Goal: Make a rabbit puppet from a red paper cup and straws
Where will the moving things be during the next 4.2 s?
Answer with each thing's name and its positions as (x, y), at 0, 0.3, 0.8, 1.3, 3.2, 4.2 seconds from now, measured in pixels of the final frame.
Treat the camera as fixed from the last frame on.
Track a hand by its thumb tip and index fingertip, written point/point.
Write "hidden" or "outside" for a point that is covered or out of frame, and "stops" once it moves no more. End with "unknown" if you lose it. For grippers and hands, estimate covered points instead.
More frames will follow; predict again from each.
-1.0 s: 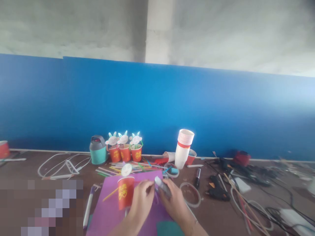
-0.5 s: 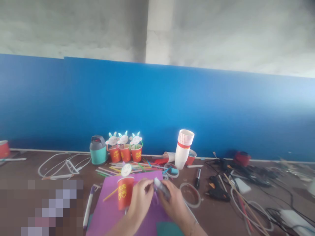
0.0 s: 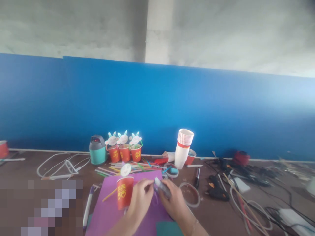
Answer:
red paper cup rabbit puppet: (125, 192) (125, 192) (125, 192) (125, 192) (129, 191) (144, 201)
small glue bottle: (161, 187) (161, 187) (162, 186) (163, 185) (178, 175) (178, 175)
purple paper ear: (152, 184) (152, 184) (152, 184) (154, 186) (126, 162) (142, 160)
left hand: (152, 185)/(156, 184) (152, 185)/(156, 184) (151, 186)/(156, 185) (152, 186)/(156, 186) (131, 168)/(125, 160) (146, 169)/(142, 161)
right hand: (161, 189)/(159, 185) (161, 190)/(159, 186) (162, 190)/(158, 186) (164, 186)/(162, 181) (149, 165)/(148, 167) (149, 161)/(150, 163)

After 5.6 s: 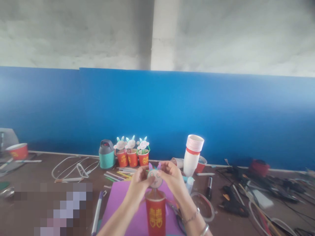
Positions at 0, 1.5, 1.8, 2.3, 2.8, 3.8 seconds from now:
red paper cup rabbit puppet: (156, 212) (157, 214) (157, 211) (154, 191) (160, 180) (124, 181)
purple paper ear: (150, 167) (153, 168) (150, 166) (156, 155) (168, 148) (122, 152)
purple paper ear: (159, 166) (161, 168) (159, 165) (164, 156) (175, 152) (129, 151)
left hand: (157, 176)/(152, 168) (159, 177)/(153, 170) (157, 175)/(151, 168) (148, 167)/(142, 160) (157, 193)/(159, 174) (126, 181)/(123, 177)
right hand: (157, 171)/(160, 165) (158, 172)/(164, 166) (156, 170)/(160, 165) (161, 170)/(162, 176) (170, 162)/(169, 166) (141, 198)/(137, 196)

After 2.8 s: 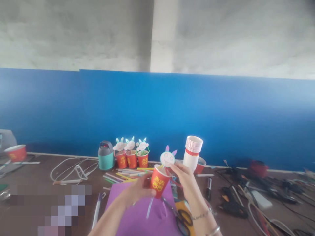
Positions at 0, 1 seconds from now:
red paper cup rabbit puppet: (159, 182) (124, 182)
purple paper ear: (167, 149) (122, 153)
purple paper ear: (174, 153) (128, 153)
left hand: (157, 194)/(158, 175) (126, 182)/(122, 179)
right hand: (169, 164)/(168, 167) (141, 200)/(136, 198)

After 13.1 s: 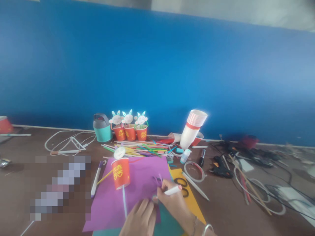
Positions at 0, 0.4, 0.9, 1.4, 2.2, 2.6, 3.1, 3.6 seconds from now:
red paper cup rabbit puppet: (121, 172) (121, 172) (121, 172) (121, 172) (121, 172) (121, 172) (122, 173) (168, 165)
white marker with red end: (171, 191) (170, 192) (170, 192) (170, 192) (172, 189) (176, 189) (184, 192) (175, 183)
left hand: (154, 218)/(154, 208) (154, 218)/(154, 208) (154, 219)/(154, 208) (154, 218)/(155, 208) (154, 216)/(156, 207) (151, 208)/(155, 211) (117, 172)/(118, 160) (132, 188)/(131, 166)
right hand: (159, 189)/(165, 194) (157, 189)/(164, 195) (158, 191)/(164, 196) (158, 191)/(164, 195) (161, 186)/(167, 192) (163, 181)/(168, 192) (167, 176)/(166, 188) (173, 182)/(169, 171)

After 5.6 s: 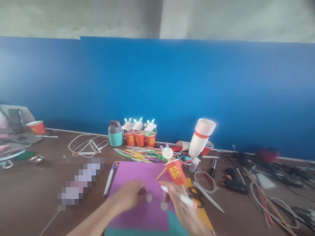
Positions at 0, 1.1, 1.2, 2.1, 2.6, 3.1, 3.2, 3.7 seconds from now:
white marker with red end: (181, 197) (165, 187) stops
right hand: (169, 187)/(163, 192) (157, 187)/(161, 191) (156, 187)/(160, 191) (155, 188)/(160, 192) (157, 189)/(161, 191) stops

